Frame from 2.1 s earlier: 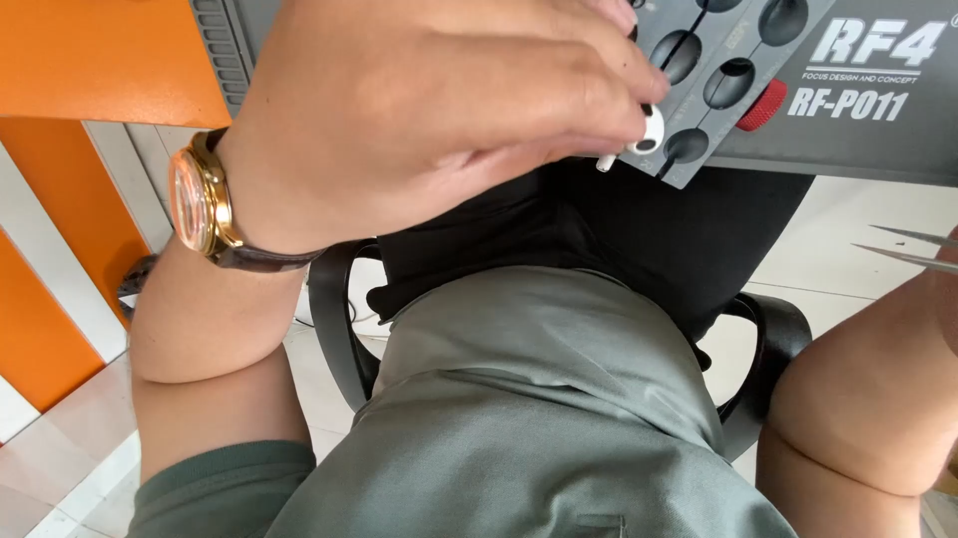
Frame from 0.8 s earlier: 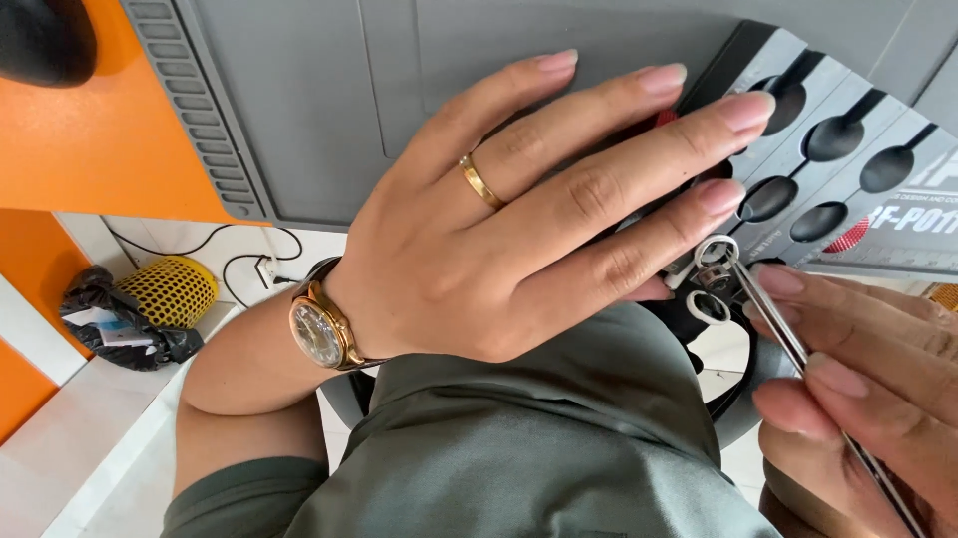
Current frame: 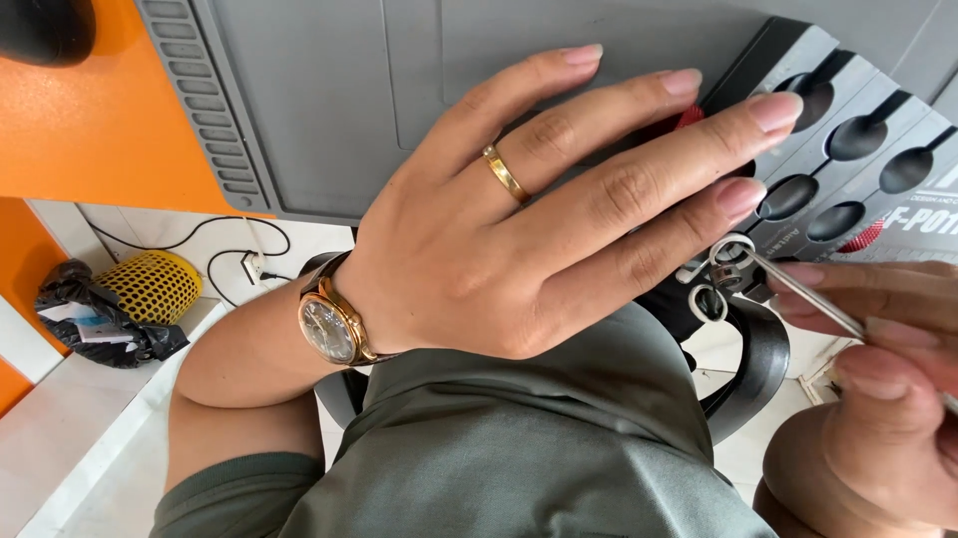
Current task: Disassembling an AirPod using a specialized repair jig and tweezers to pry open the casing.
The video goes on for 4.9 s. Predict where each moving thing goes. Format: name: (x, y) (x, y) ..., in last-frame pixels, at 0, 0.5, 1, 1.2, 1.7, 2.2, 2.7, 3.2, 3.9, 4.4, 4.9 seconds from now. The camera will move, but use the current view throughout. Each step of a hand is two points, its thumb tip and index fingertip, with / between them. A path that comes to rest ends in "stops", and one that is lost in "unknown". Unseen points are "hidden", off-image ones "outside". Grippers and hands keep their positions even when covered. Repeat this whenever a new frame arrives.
metal tweezers: (856, 329) (856, 327) (851, 305) (848, 326) (814, 371) (844, 320) (867, 250) (869, 254) (875, 265) (874, 283) (874, 303)
left hand: (712, 203)/(754, 172) (735, 226)/(751, 184) (738, 232)/(744, 202) (732, 238)/(739, 213) (734, 239)/(735, 213) (732, 235)/(740, 204) (739, 229)/(754, 180) (741, 231)/(753, 198) (747, 227)/(756, 193) (742, 232)/(750, 208) (743, 235)/(749, 209)
right hand: (863, 322)/(794, 339) (865, 328)/(777, 317) (913, 316)/(804, 305) (872, 345)/(793, 314) (760, 378)/(825, 360) (837, 342)/(812, 329) (943, 267)/(826, 299) outside/(840, 304) (802, 280)/(743, 264) outside/(859, 318) outside/(864, 338)

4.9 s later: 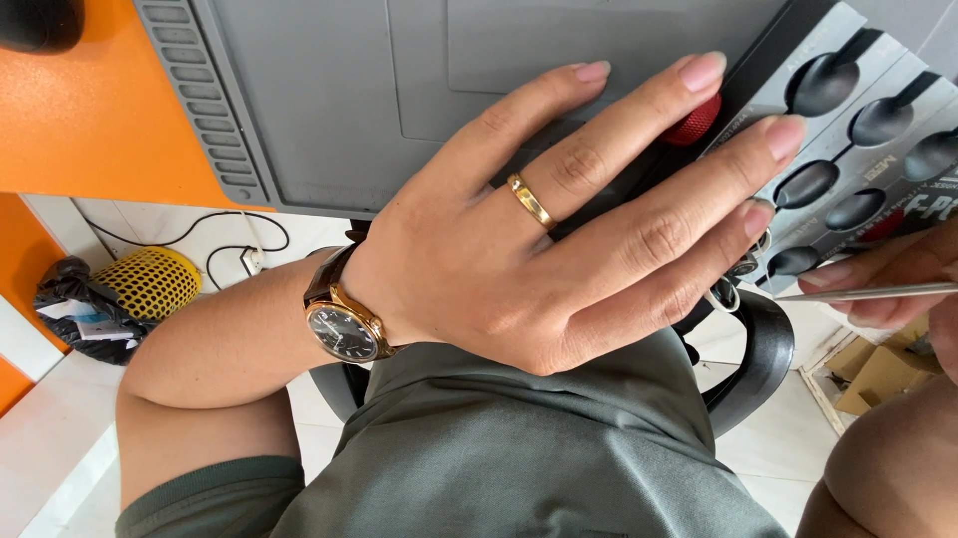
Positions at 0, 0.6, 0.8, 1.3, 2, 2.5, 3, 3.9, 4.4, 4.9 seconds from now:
white AirPod with opened casing: (744, 265) (751, 252) (751, 252) (751, 252) (751, 252) (749, 251) (747, 252) (748, 254) (767, 253) (763, 265)
metal tweezers: (883, 291) (902, 310) (890, 381) (828, 463) (901, 324) (837, 350) (792, 341) (826, 352) (883, 401) (894, 319)
gray repair jig with red knobs: (826, 158) (819, 155) (826, 155) (826, 155) (826, 155) (824, 151) (820, 151) (818, 139) (862, 150) (805, 165)
left hand: (757, 217)/(763, 190) (719, 213)/(773, 194) (711, 254)/(752, 231) (677, 412)/(671, 415) (612, 288)/(605, 306) (725, 240)/(743, 217) (724, 226)/(729, 217) (741, 187)/(747, 197) (764, 190)/(789, 186) (767, 197)/(780, 201)
right hand: outside/(872, 327) (907, 331)/(895, 341) (883, 369)/(862, 360) (893, 509)/(853, 450) (946, 341)/(873, 334) (794, 407)/(859, 362) (741, 363)/(809, 367) (802, 419)/(864, 391) (836, 302)/(908, 307) (836, 261)/(889, 202)

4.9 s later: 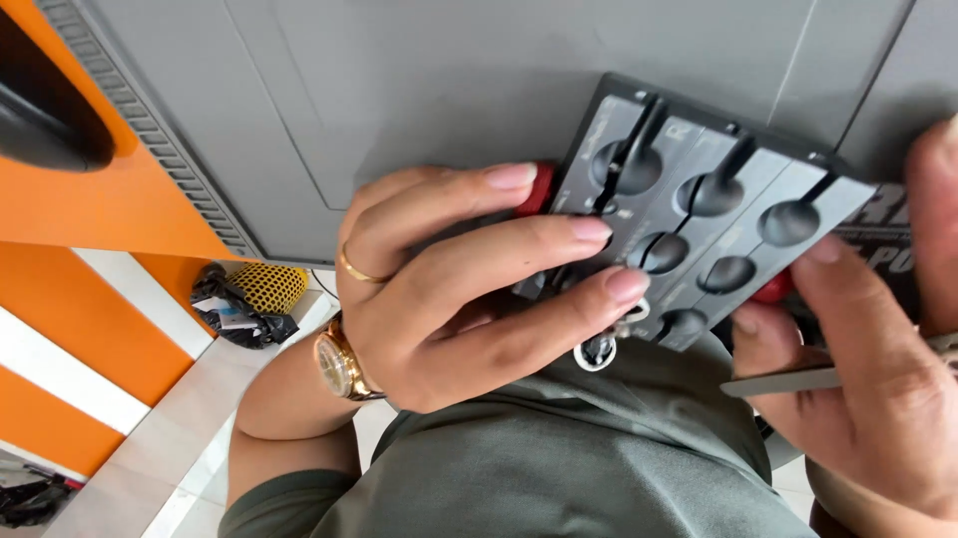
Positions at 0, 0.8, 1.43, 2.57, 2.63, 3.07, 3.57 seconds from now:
white AirPod with opened casing: (617, 329) (612, 340) (590, 349) (577, 344) (577, 344) (563, 346) (565, 340)
metal tweezers: (816, 378) (845, 389) (832, 385) (791, 438) (789, 441) (714, 414) (719, 417)
gray repair jig with red knobs: (689, 221) (691, 213) (688, 212) (626, 253) (626, 253) (593, 248) (584, 251)
left hand: (625, 262)/(616, 273) (625, 273)/(618, 289) (591, 270)/(602, 292) (498, 387)/(533, 195) (491, 384)/(543, 190) (513, 376)/(554, 144) (506, 298)/(539, 177)
right hand: (761, 310)/(819, 248) (766, 284)/(828, 226) (792, 283)/(819, 213) unknown

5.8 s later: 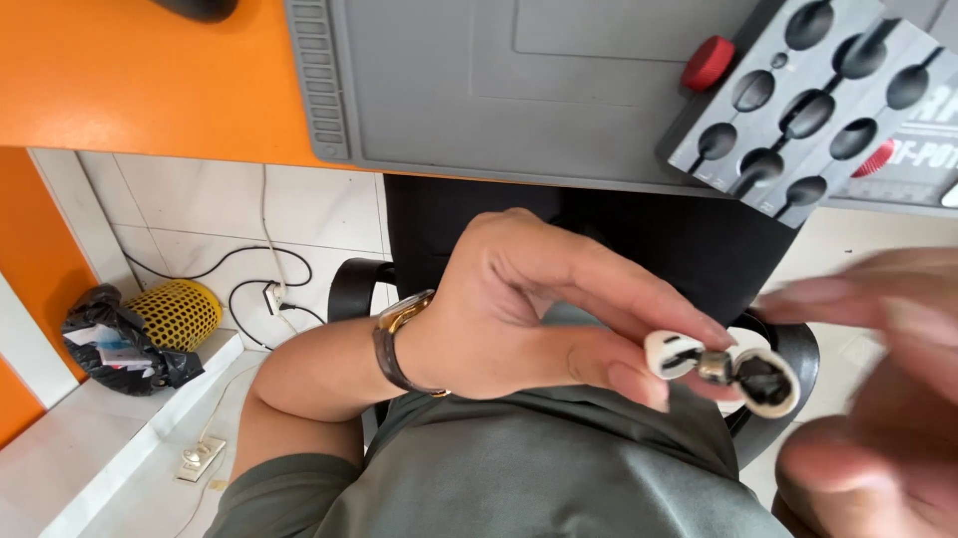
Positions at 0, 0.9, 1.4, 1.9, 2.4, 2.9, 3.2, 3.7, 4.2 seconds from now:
white AirPod with opened casing: (716, 368) (751, 354) (755, 349) (739, 337) (734, 332) (723, 366) (726, 359) (734, 307) (737, 288)
left hand: (663, 395)/(701, 329) (733, 404)/(730, 329) (730, 421)/(728, 333) (712, 380)/(735, 311) (705, 375)/(721, 308) (674, 382)/(701, 330) (682, 387)/(706, 326) (704, 348)/(715, 290) (700, 324)/(715, 274)
right hand: (904, 359)/(844, 274) (799, 392)/(796, 329) (812, 390)/(786, 329) (784, 403)/(787, 341) (710, 405)/(716, 369) (749, 440)/(760, 404) (751, 417)/(774, 393) (752, 345)/(791, 315) (777, 324)/(806, 312)

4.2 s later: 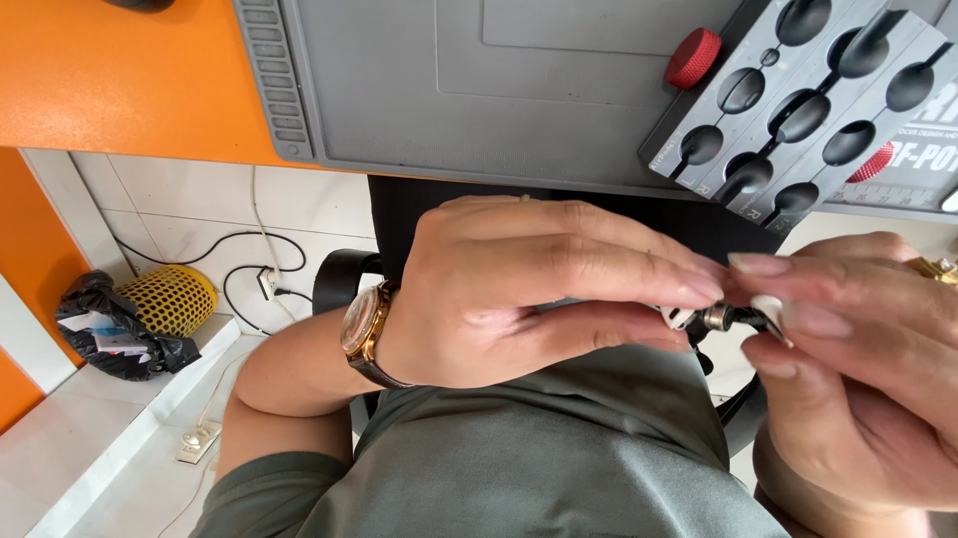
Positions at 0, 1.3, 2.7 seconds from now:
white AirPod with opened casing: (721, 317) (804, 139) (809, 112)
left hand: (685, 343)/(700, 295) (745, 101)/(791, 109) (820, 46)/(852, 18)
right hand: (769, 335)/(800, 324) (795, 156)/(833, 157) (794, 185)/(786, 145)

